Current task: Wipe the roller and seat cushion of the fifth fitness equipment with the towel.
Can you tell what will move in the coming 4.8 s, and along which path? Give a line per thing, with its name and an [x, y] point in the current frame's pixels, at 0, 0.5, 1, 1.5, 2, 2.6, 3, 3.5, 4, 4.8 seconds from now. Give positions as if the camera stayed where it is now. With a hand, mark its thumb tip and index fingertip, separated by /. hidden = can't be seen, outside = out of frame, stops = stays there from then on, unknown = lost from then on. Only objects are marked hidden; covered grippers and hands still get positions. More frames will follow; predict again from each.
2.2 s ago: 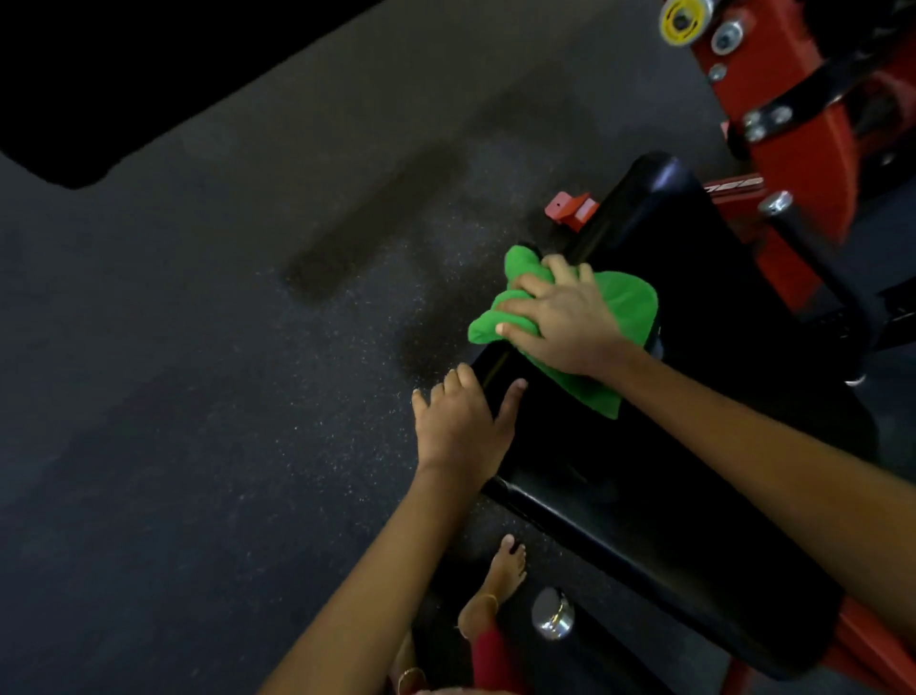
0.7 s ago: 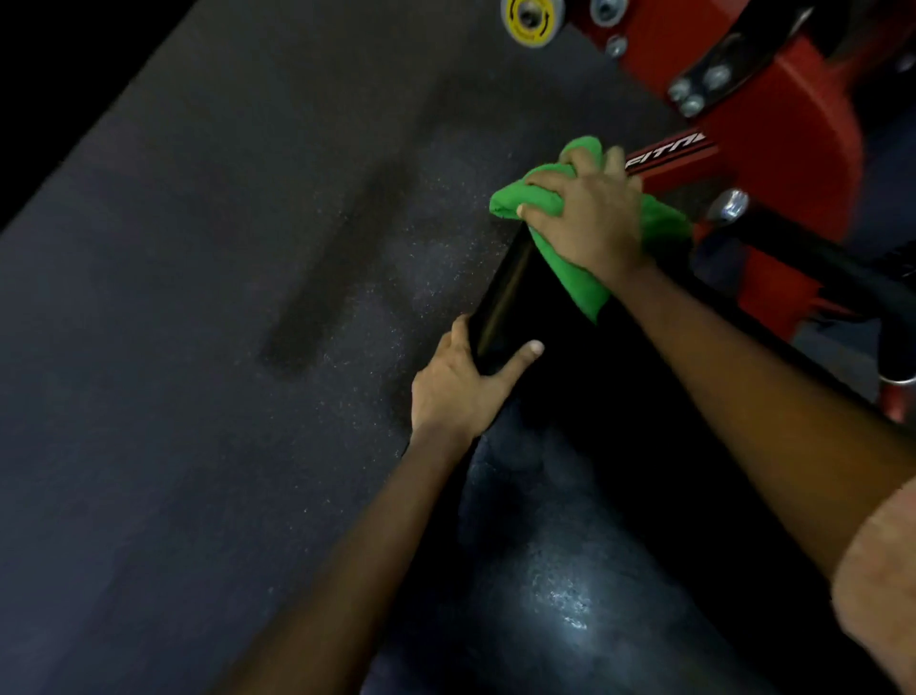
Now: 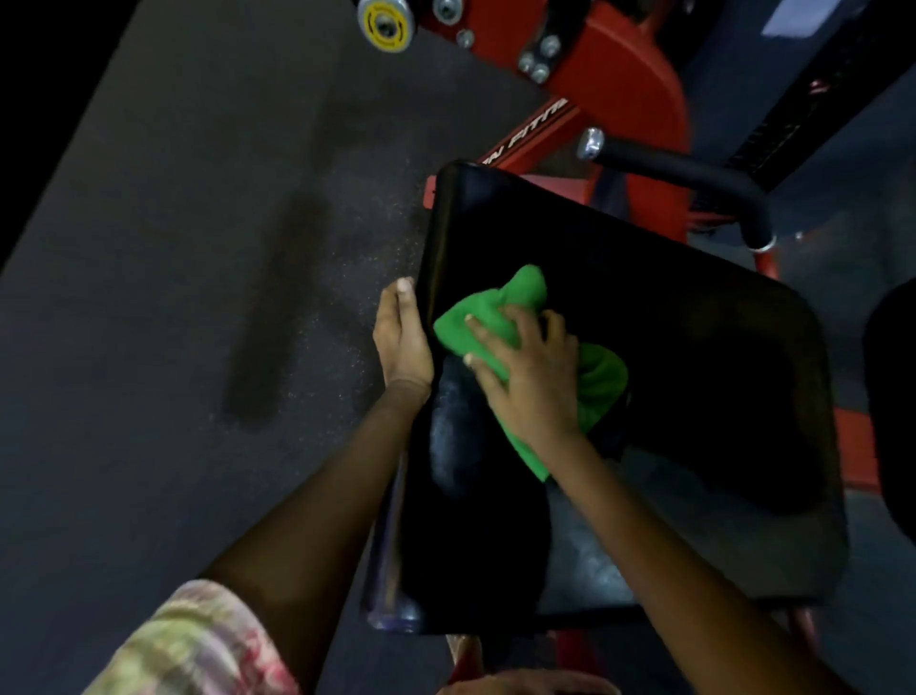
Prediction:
green towel: [527, 361] [540, 414] [597, 527] [706, 570] [685, 554] [660, 400] [697, 407] [639, 520] [696, 520] outside
left hand: [397, 281]/[419, 282] [390, 284]/[420, 287] [525, 362]/[493, 327] [574, 443]/[540, 378] [548, 411]/[539, 358] [541, 407]/[535, 355] [546, 408]/[536, 357] [549, 408]/[539, 365] [743, 411]/[753, 434] unknown
right hand: [474, 369]/[470, 332] [484, 392]/[488, 351] [565, 524]/[557, 470] [655, 553]/[648, 492] [649, 523]/[642, 469] [619, 358]/[632, 325] [672, 365]/[692, 343] [665, 448]/[677, 426] [865, 498]/[870, 449] unknown

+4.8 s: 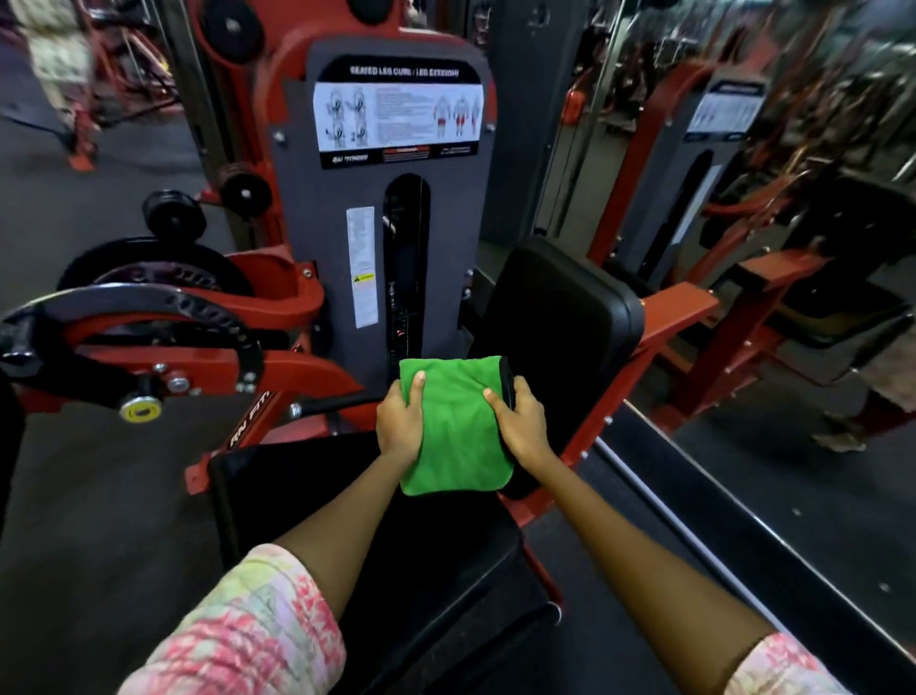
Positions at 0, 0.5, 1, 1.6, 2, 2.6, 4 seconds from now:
green towel: [455, 426] [533, 352] [580, 303] [571, 309] [559, 297] [556, 290] [561, 308]
left hand: [421, 371]/[422, 389] [497, 306]/[504, 316] [551, 269]/[544, 273] [535, 241]/[546, 233] [525, 217]/[548, 235] [519, 203]/[550, 234] [519, 213]/[548, 230]
right hand: [489, 389]/[500, 391] [573, 322]/[592, 331] [612, 273]/[650, 259] [548, 296]/[569, 264] [552, 273]/[559, 243] [548, 259]/[548, 236] [530, 294]/[526, 271]

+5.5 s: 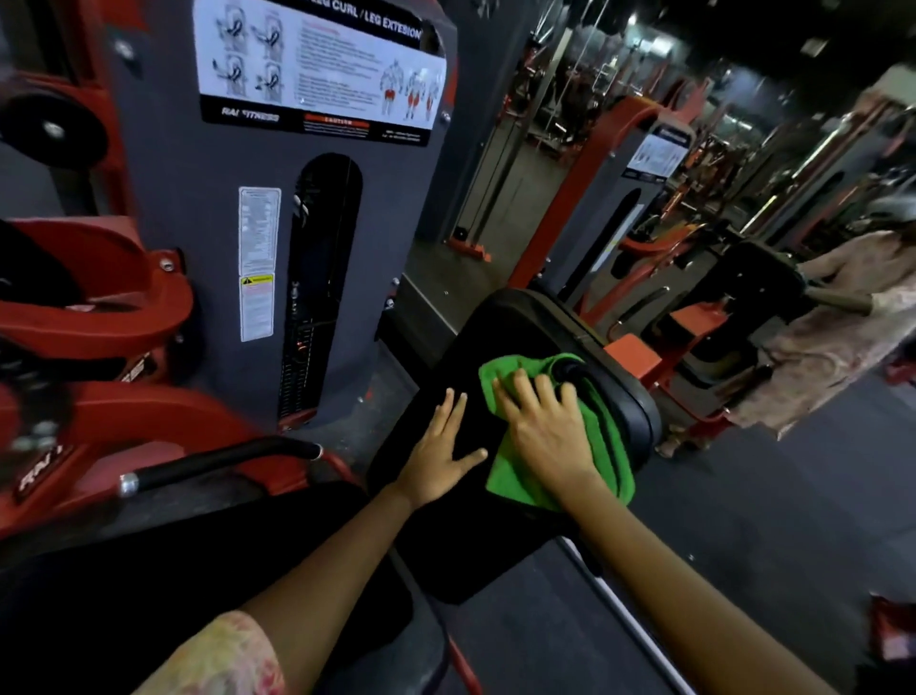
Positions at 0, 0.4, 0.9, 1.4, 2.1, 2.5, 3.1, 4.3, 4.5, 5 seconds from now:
green towel: [555, 430] [539, 393] [532, 398] [508, 417] [546, 449] [542, 475] [525, 452] [440, 474] [453, 498] [445, 521]
left hand: [485, 453]/[463, 395] [479, 486]/[460, 406] [457, 484]/[458, 411] [449, 501]/[448, 421] [455, 512]/[437, 431] [474, 510]/[426, 438] [450, 529]/[418, 452] [404, 551]/[392, 480] [385, 552]/[387, 483] [363, 557]/[373, 492]
right hand: [519, 410]/[509, 379] [507, 372]/[499, 341] [505, 391]/[492, 363] [476, 417]/[462, 389] [507, 426]/[492, 395] [506, 455]/[486, 425] [490, 438]/[474, 406] [409, 463]/[409, 444] [423, 480]/[421, 462] [413, 512]/[410, 495]

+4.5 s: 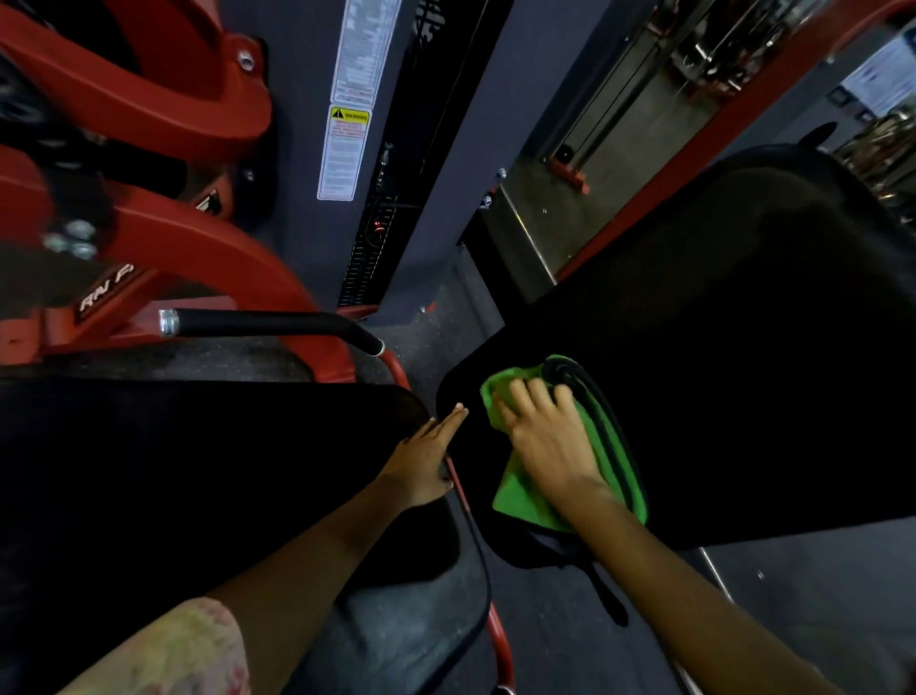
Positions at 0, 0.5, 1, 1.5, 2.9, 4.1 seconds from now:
green towel: [561, 447] [537, 470] [505, 479] [528, 525] [656, 532] [776, 362]
left hand: [447, 482]/[464, 403] [419, 480]/[443, 409] [399, 444]/[422, 384] [421, 438]/[451, 378] [505, 492]/[506, 422] [612, 385]/[596, 310]
right hand: [529, 413]/[523, 390] [501, 449]/[494, 426] [469, 457]/[472, 444] [493, 513]/[489, 490] [602, 509]/[578, 467] [716, 337]/[704, 299]

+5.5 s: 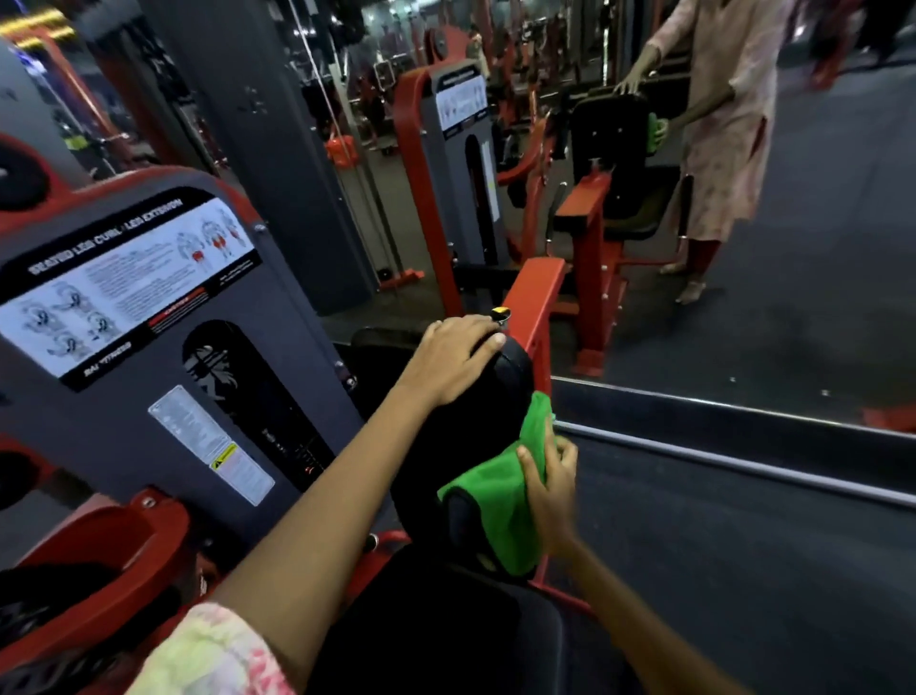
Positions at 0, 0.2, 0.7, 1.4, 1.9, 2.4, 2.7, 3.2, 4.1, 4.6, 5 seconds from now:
green towel: [504, 494] [503, 462] [505, 462] [517, 547] [518, 575] [513, 585] [509, 560] [514, 529] [530, 418] [509, 365] [488, 357]
left hand: [502, 336]/[499, 328] [523, 345]/[516, 341] [513, 342]/[510, 333] [512, 343]/[506, 341] [513, 344]/[506, 341] [513, 344]/[508, 340] [512, 342]/[509, 337] [512, 340]/[508, 335] [476, 326]/[483, 325] [415, 322]/[374, 317] [405, 320]/[367, 312]
right hand: [519, 443]/[537, 420] [518, 417]/[542, 385] [521, 426]/[546, 393] [535, 513]/[546, 485] [537, 540]/[542, 511] [528, 554]/[538, 527] [531, 539]/[540, 514] [535, 509]/[543, 484] [521, 371]/[513, 343] [434, 335]/[416, 323] [428, 347]/[410, 336]

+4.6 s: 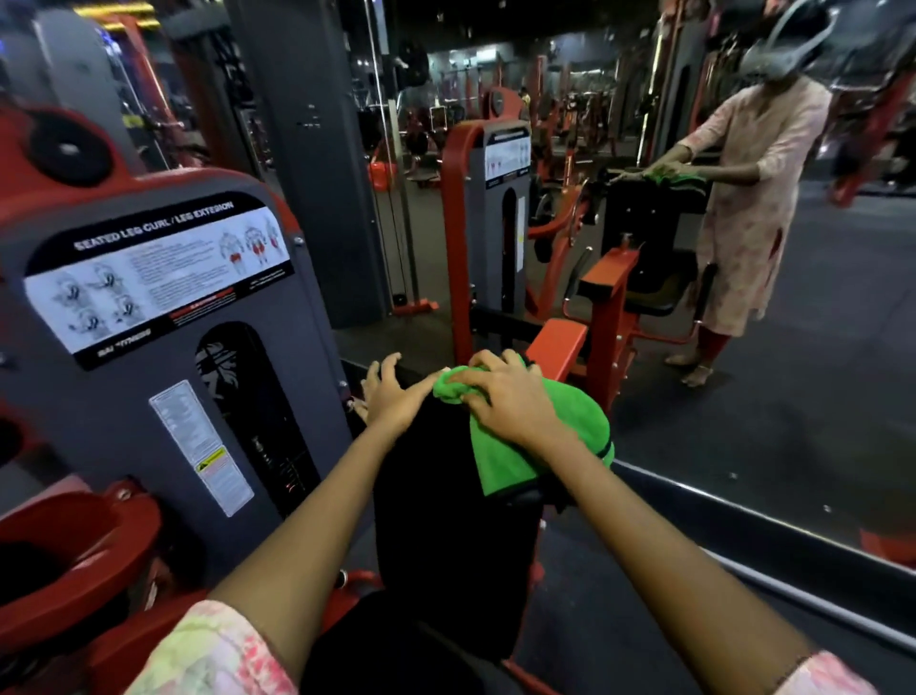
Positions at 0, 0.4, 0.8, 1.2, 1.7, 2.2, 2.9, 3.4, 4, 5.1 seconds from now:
green towel: [532, 433] [512, 421] [479, 397] [447, 385] [412, 386] [396, 441] [403, 461] [411, 489] [413, 475] [498, 469]
left hand: [442, 369]/[400, 355] [433, 365]/[395, 348] [382, 388]/[375, 375] [381, 435]/[379, 429] [390, 462]/[373, 453] [402, 518]/[373, 486] [401, 570]/[375, 524] [391, 589]/[375, 537] [379, 536]/[378, 503] [437, 512]/[416, 479]
right hand: [463, 388]/[446, 372] [453, 399]/[436, 383] [417, 387]/[405, 373] [389, 374]/[377, 364] [341, 418]/[352, 394] [350, 460]/[356, 440] [378, 489]/[362, 445] [388, 514]/[370, 474] [397, 503]/[369, 465] [473, 509]/[443, 465]

